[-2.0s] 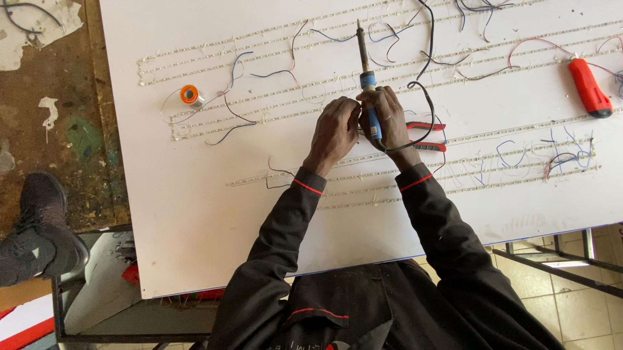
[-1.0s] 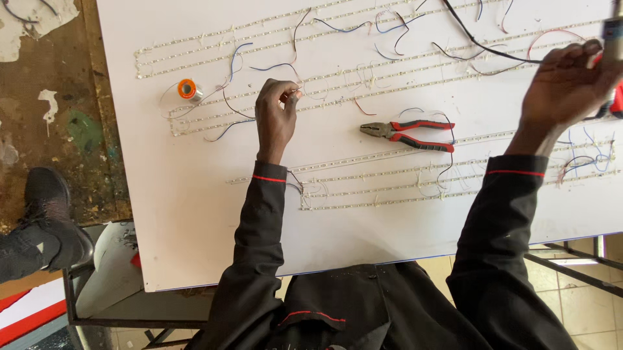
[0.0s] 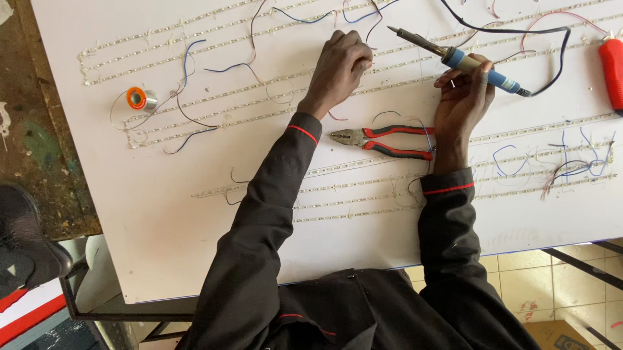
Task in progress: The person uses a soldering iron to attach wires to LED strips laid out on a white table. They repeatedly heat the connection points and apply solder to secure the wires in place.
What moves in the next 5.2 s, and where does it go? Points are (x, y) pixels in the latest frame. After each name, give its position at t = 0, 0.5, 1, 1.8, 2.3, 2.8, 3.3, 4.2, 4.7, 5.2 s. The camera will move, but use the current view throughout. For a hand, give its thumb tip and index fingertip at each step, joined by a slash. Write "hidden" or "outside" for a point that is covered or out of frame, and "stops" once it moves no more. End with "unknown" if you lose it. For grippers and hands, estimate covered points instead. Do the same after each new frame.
blue-handled soldering iron: (455, 58) (453, 61) (439, 65) (431, 67) (430, 68) (429, 67) (429, 67) (437, 62) stops
short red wire: (370, 64) (359, 52) (360, 59) (360, 59) (359, 60) (359, 59) (359, 60) (360, 58) (354, 64) (359, 57)
left hand: (365, 60)/(366, 67) (351, 50)/(356, 56) (354, 58)/(359, 62) (356, 60)/(358, 64) (353, 63)/(355, 68) (351, 63)/(354, 68) (350, 63)/(351, 67) (348, 62)/(351, 65) (345, 76)/(356, 47) (354, 60)/(358, 59)
right hand: (490, 65)/(470, 58) (488, 65)/(467, 62) (470, 64)/(456, 65) (460, 64)/(449, 68) (459, 64)/(448, 68) (458, 63)/(447, 67) (458, 64)/(447, 67) (468, 62)/(454, 63) stops

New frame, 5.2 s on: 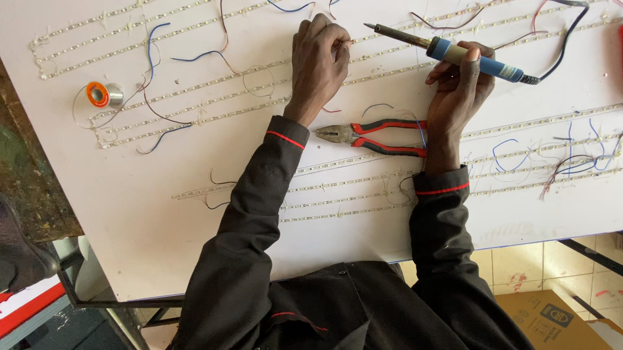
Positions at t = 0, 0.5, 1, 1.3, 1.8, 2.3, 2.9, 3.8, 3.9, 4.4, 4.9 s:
blue-handled soldering iron: (439, 48) (428, 55) (426, 55) (426, 54) (429, 54) (431, 53) (433, 51) (437, 48) (438, 48) (439, 48) (461, 29)
short red wire: (349, 43) (349, 43) (351, 43) (350, 43) (352, 42) (351, 42) (352, 41) (338, 54) (339, 53) (343, 47) (352, 58)
left hand: (342, 46)/(346, 46) (338, 46)/(339, 50) (336, 46)/(341, 51) (334, 46)/(341, 52) (336, 46)/(342, 51) (336, 47)/(341, 51) (334, 44)/(341, 49) (328, 55)/(332, 64) (324, 56)/(330, 62) (322, 58)/(325, 67) (342, 61)/(348, 58)
right hand: (477, 50)/(460, 48) (463, 53)/(450, 56) (460, 52)/(447, 54) (460, 52)/(448, 55) (464, 52)/(451, 56) (466, 51)/(453, 55) (469, 50)/(454, 52) (475, 49)/(457, 48) (475, 50)/(458, 49) (477, 51)/(459, 48) (470, 60)/(479, 37)

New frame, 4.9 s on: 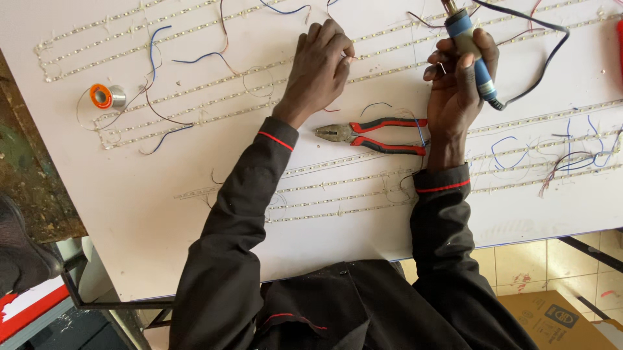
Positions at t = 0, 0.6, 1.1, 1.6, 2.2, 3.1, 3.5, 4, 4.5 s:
blue-handled soldering iron: (459, 26) (373, 19) (371, 15) (366, 13) (373, 13) (370, 10) (411, 4) (449, 58) (445, 64)
short red wire: (351, 57) (363, 56) (363, 53) (364, 50) (365, 47) (362, 54) (361, 57) (349, 45) (354, 57)
left hand: (341, 60)/(347, 57) (360, 54)/(357, 57) (363, 58)/(361, 55) (359, 51)/(360, 56) (361, 48)/(361, 51) (361, 56)/(360, 55) (351, 53)/(358, 55) (346, 53)/(348, 46) (344, 49)/(354, 56)
right hand: (468, 57)/(478, 35) (376, 52)/(370, 53) (378, 54)/(366, 49) (376, 51)/(365, 46) (377, 43)/(373, 43) (369, 46)/(362, 41) (401, 37)/(402, 40) (490, 62)/(464, 54) (486, 57)/(467, 65)

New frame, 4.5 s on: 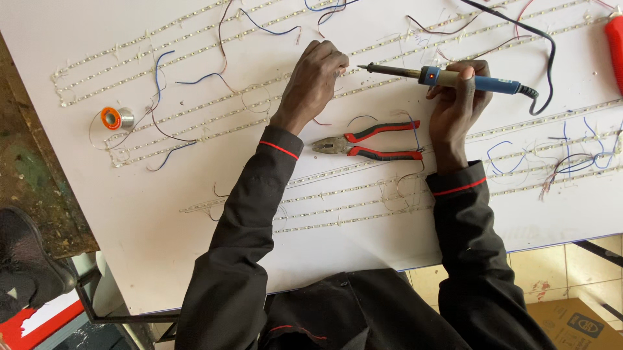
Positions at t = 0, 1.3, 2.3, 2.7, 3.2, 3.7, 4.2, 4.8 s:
blue-handled soldering iron: (430, 76) (422, 74) (427, 71) (428, 70) (428, 70) (431, 69) (465, 46) (375, 67)
left hand: (334, 65)/(343, 71) (328, 67)/(354, 52) (326, 60)/(363, 38) (327, 59)/(371, 21) (339, 67)/(365, 24) (341, 72)/(355, 41) (363, 110)/(362, 118) (355, 108)/(357, 108)
right hand: (468, 68)/(452, 75) (457, 65)/(441, 72) (467, 62)/(448, 70) (470, 62)/(447, 70) (469, 63)/(448, 69) (472, 63)/(452, 70) (499, 58)/(483, 42) (374, 100)/(367, 99)

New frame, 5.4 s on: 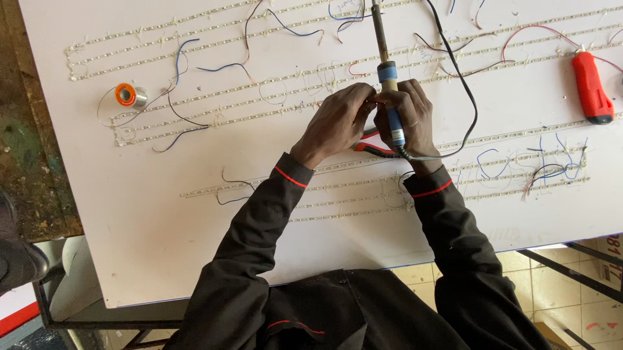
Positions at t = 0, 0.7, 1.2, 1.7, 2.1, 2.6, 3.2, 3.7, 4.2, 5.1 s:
blue-handled soldering iron: (387, 73) (497, 22) (437, 86) (430, 96) (425, 96) (424, 95) (423, 95) (423, 95) (424, 95) (430, 92)
short thin wire piece: (375, 98) (344, 115) (355, 92) (364, 75) stops
left hand: (368, 105)/(374, 104) (342, 116)/(344, 120) (350, 89)/(352, 94) (350, 74)/(355, 80) (350, 73)/(354, 80) (349, 72)/(354, 79) (351, 73)/(355, 78) (353, 71)/(355, 79) (350, 70)/(354, 81) (347, 70)/(353, 80)
right hand: (385, 100)/(376, 99) (473, 48)/(474, 62) (454, 95)/(454, 86) (448, 102)/(446, 97) (442, 100)/(440, 97) (441, 99)/(438, 95) (439, 100)/(438, 96) (440, 98)/(438, 96) (441, 98)/(438, 96) (448, 97)/(444, 93)

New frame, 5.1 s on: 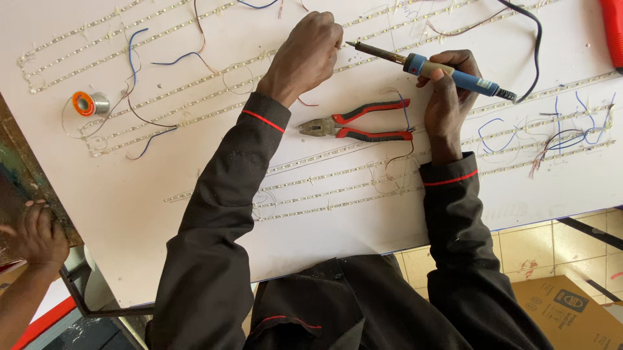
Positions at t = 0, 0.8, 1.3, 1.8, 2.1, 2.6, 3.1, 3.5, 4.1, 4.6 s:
blue-handled soldering iron: (416, 64) (423, 62) (431, 56) (436, 47) (434, 46) (419, 46) (432, 47) (434, 58) (382, 4) (333, 16)
short thin wire piece: (342, 46) hidden hidden (339, 78) (336, 70) (334, 45) (333, 51) (332, 58) (337, 61) (336, 54)
left hand: (322, 44)/(330, 55) (333, 51)/(332, 54) (334, 52)/(343, 26) (327, 71)/(343, 71) (341, 65)/(347, 60) (337, 51)/(333, 46) (328, 52)/(330, 47) (329, 61)/(333, 55) (325, 67)/(330, 58) (330, 58)/(330, 61)
right hand: (437, 69)/(433, 62) (443, 63)/(437, 53) (455, 56)/(445, 49) (465, 47)/(455, 42) (463, 45)/(450, 43) (445, 44)/(433, 42) (462, 44)/(448, 40) (469, 52)/(450, 46) (380, 42)/(375, 43) (341, 44)/(340, 43)

